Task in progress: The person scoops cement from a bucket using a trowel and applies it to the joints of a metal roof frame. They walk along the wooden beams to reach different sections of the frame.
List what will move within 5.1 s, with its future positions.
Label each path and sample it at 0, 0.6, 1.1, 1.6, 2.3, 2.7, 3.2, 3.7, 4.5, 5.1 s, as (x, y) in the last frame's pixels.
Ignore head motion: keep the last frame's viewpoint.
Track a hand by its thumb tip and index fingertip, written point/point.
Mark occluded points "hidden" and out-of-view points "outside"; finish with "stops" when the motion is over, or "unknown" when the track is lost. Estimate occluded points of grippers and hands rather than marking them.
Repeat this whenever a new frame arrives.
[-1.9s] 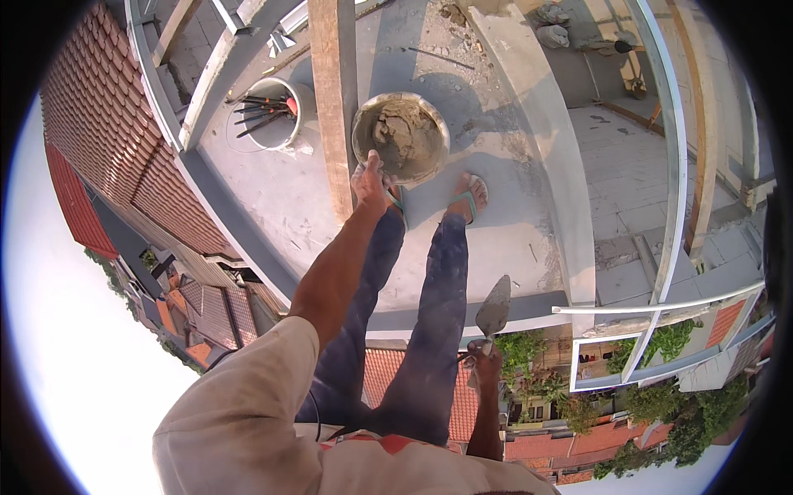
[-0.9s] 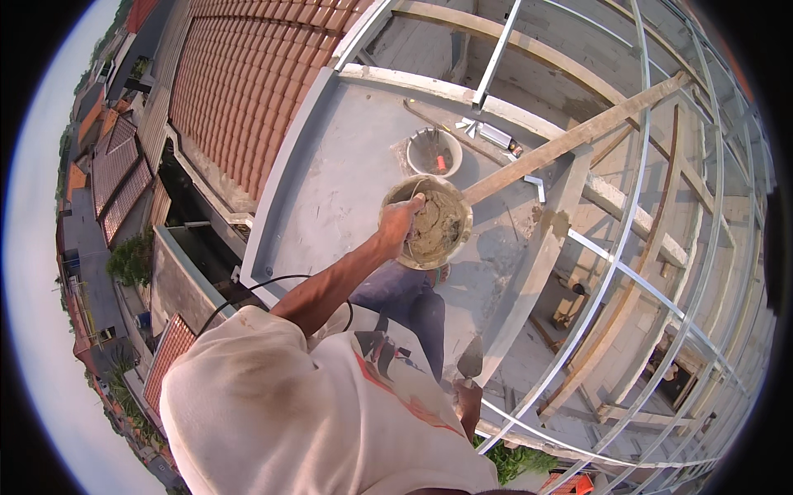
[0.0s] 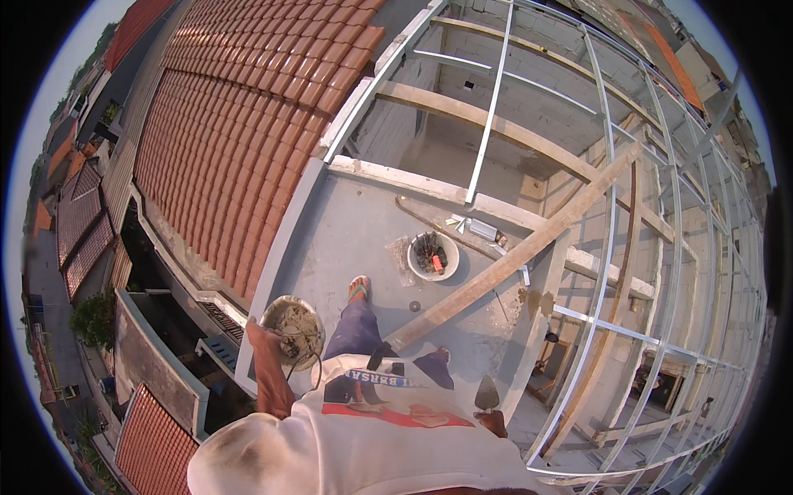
bucket of cement: (292, 333) (287, 281) (308, 227) (354, 186) (371, 209) (399, 214) (445, 240) (442, 246) stops
pointed metal trowel: (487, 396) (444, 320) (408, 345) (415, 283) (409, 233) (431, 269) (393, 316) (393, 332) (451, 266) (437, 254)
white bucket of tools: (432, 256) (432, 256) (432, 256) (432, 256) (432, 256) (424, 278) (385, 307) (382, 290) stops
left hand: (251, 315)/(263, 318) (272, 278)/(270, 276) (290, 207)/(286, 213) (348, 190)/(343, 190) (358, 203)/(356, 198) (392, 219)/(390, 217) (442, 251)/(441, 252) (439, 233)/(444, 229) (419, 204)/(435, 192) (417, 206)/(431, 191)
right hand: (475, 415)/(478, 418) (432, 353)/(434, 351) (384, 358)/(387, 369) (380, 300)/(388, 301) (394, 243)/(399, 250) (408, 272)/(407, 280) (371, 310)/(367, 317) (372, 327)/(372, 334) (447, 279)/(448, 282) (433, 268)/(436, 272)

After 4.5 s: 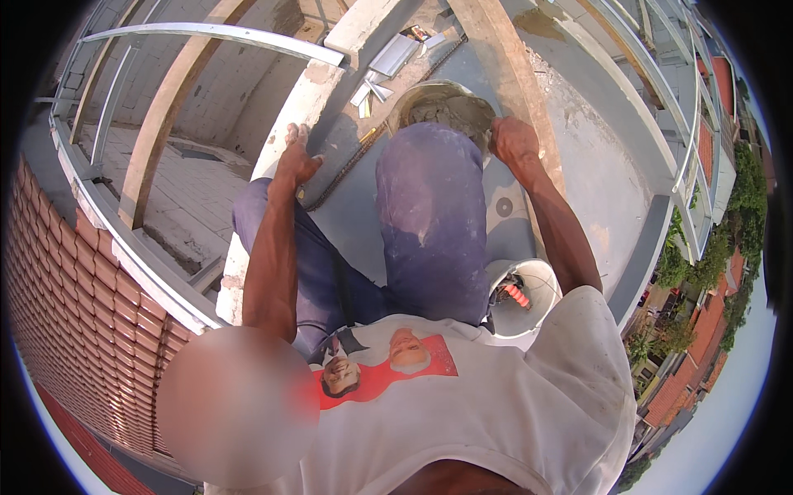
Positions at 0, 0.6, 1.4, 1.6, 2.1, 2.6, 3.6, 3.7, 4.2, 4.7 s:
pointed metal trowel: (468, 124) (435, 142) (448, 145) (446, 123) (367, 32) (355, 54) (363, 35) (365, 45) (356, 47) (354, 47)
right hand: (494, 137)/(497, 137) (466, 157)/(472, 154) (472, 162)/(483, 175) (469, 139)/(474, 154) (392, 65)/(400, 60) (385, 79)/(387, 76) (389, 62)/(397, 59) (389, 66)/(394, 63) (389, 69)/(392, 68) (387, 60)/(389, 60)

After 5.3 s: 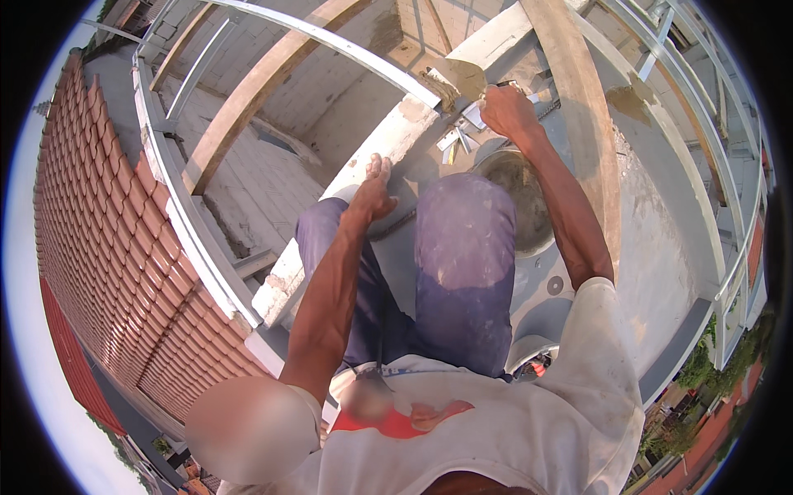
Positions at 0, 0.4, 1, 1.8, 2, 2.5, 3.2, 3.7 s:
pointed metal trowel: (463, 78) (461, 90) (462, 137) (520, 211) (506, 215) (525, 207) (513, 212) (513, 223)
left hand: (396, 201)/(384, 158) (397, 203)/(386, 159) (395, 201)/(384, 157) (374, 182)/(366, 157) stops
right hand: (487, 105)/(492, 105) (479, 107)/(485, 111) (489, 162)/(499, 170) (546, 238)/(545, 242) (529, 239)/(530, 242) (546, 239)/(557, 234) (540, 234)/(545, 233) (526, 250)/(531, 253)

